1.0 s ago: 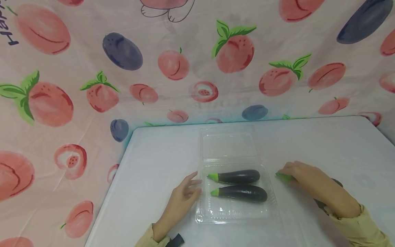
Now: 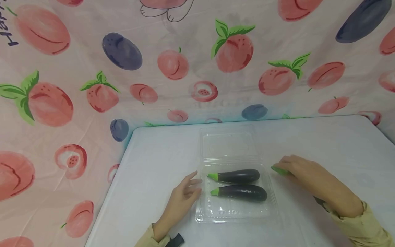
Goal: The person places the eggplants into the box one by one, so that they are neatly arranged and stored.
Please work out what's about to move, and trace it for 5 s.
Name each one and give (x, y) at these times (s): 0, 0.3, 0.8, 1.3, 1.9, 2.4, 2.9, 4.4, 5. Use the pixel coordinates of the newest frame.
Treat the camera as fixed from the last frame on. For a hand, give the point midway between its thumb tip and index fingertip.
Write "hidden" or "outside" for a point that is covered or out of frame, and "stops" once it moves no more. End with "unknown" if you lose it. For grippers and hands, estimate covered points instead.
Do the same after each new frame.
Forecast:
dark purple eggplant with green stem: (284, 172) (281, 172) (276, 171) (269, 171) (261, 173) (256, 176) (250, 178) (232, 187) (228, 192)
right hand: (280, 173) (277, 172) (271, 172) (264, 172) (257, 174) (252, 177) (246, 179) (228, 185) (224, 190)

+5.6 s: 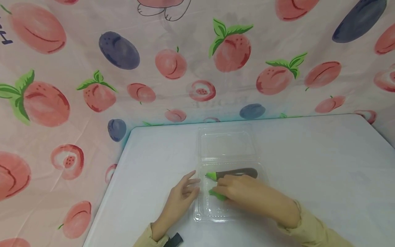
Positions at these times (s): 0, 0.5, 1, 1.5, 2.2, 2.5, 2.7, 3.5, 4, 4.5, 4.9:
dark purple eggplant with green stem: (226, 198) (224, 203) (224, 206) (224, 207) (225, 207) (225, 208) (225, 208) (238, 207) stops
left hand: (199, 179) (199, 179) (199, 179) (199, 179) (199, 179) (199, 179) (199, 179) (198, 178) (194, 172) (195, 165) (196, 162)
right hand: (221, 197) (221, 204) (219, 207) (218, 208) (218, 208) (219, 209) (218, 208) (217, 202) (222, 190) (228, 179) (233, 171)

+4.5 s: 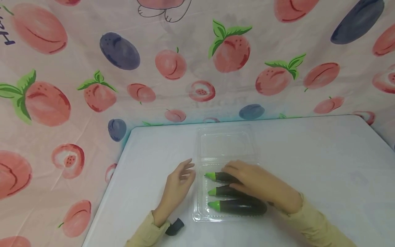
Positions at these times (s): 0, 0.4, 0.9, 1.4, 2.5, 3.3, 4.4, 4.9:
left hand: (195, 165) (195, 161) (196, 157) (198, 151) stops
right hand: (227, 179) (232, 171) (238, 163) (244, 155) (253, 147) stops

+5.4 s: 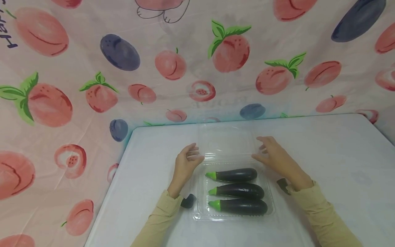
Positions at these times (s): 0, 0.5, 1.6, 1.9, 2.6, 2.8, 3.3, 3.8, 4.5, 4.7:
clear plastic clamshell box: (230, 170) (230, 168) (230, 164) (230, 164) (230, 164) (230, 165) (231, 167) (231, 170) (233, 177) (233, 179)
left hand: (200, 150) (200, 150) (199, 148) (198, 149) (199, 151) (198, 152) (198, 153) (198, 155) (198, 158) (198, 159)
right hand: (256, 147) (258, 145) (261, 140) (261, 141) (263, 139) (262, 140) (263, 145) (264, 150) (264, 154) (263, 153)

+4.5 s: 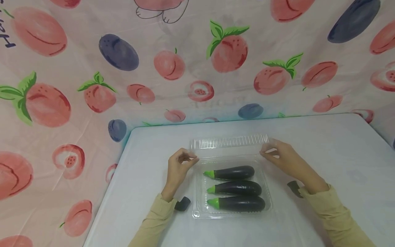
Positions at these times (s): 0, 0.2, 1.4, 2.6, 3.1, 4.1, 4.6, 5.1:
clear plastic clamshell box: (231, 176) (231, 178) (231, 185) stops
left hand: (197, 158) (197, 158) (194, 164) (197, 166) (197, 166) (194, 168) (193, 178) (194, 191)
right hand: (262, 154) (261, 152) (266, 162) stops

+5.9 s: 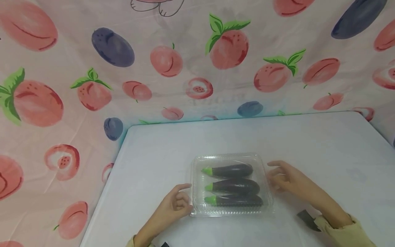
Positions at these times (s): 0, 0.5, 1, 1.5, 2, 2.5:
right hand: (268, 171) (272, 184) (271, 190) stops

